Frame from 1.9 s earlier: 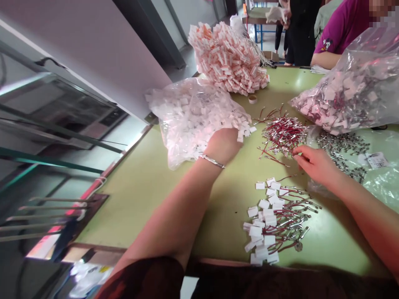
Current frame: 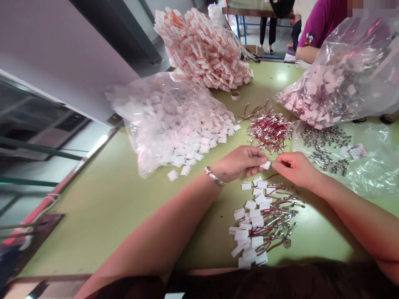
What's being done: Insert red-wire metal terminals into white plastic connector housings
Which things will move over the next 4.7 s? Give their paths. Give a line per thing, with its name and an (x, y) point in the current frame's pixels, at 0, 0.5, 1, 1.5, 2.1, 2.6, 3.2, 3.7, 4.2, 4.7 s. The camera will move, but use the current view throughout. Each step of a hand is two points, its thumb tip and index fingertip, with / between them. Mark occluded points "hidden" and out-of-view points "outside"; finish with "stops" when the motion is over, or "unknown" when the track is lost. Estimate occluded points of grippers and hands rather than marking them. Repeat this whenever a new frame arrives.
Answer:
white plastic connector housing: (266, 165) (268, 173) (254, 191) stops
red wire with metal terminal: hidden hidden (264, 161) (250, 133) (269, 153) (273, 154) (275, 156) (270, 157) (272, 157) (273, 156)
small metal terminal sleeve: hidden hidden hidden hidden (287, 149) (278, 154) (279, 156) hidden hidden hidden
white plastic connector housing: hidden hidden hidden hidden hidden hidden hidden hidden (224, 138) (232, 140)
left hand: (270, 162)/(267, 164) (275, 173)/(270, 172) (269, 163)/(269, 164) (252, 135)/(252, 137) (272, 155)/(272, 158) (272, 156)/(271, 162) (270, 158)/(274, 159) (262, 152)/(262, 158) (227, 141)/(227, 139) (233, 143)/(235, 141)

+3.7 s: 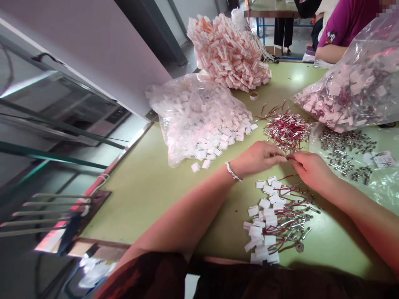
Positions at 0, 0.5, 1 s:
white plastic connector housing: hidden (242, 136) (250, 138)
left hand: (279, 151)/(278, 158) (244, 139)/(245, 137) (251, 141)/(252, 139)

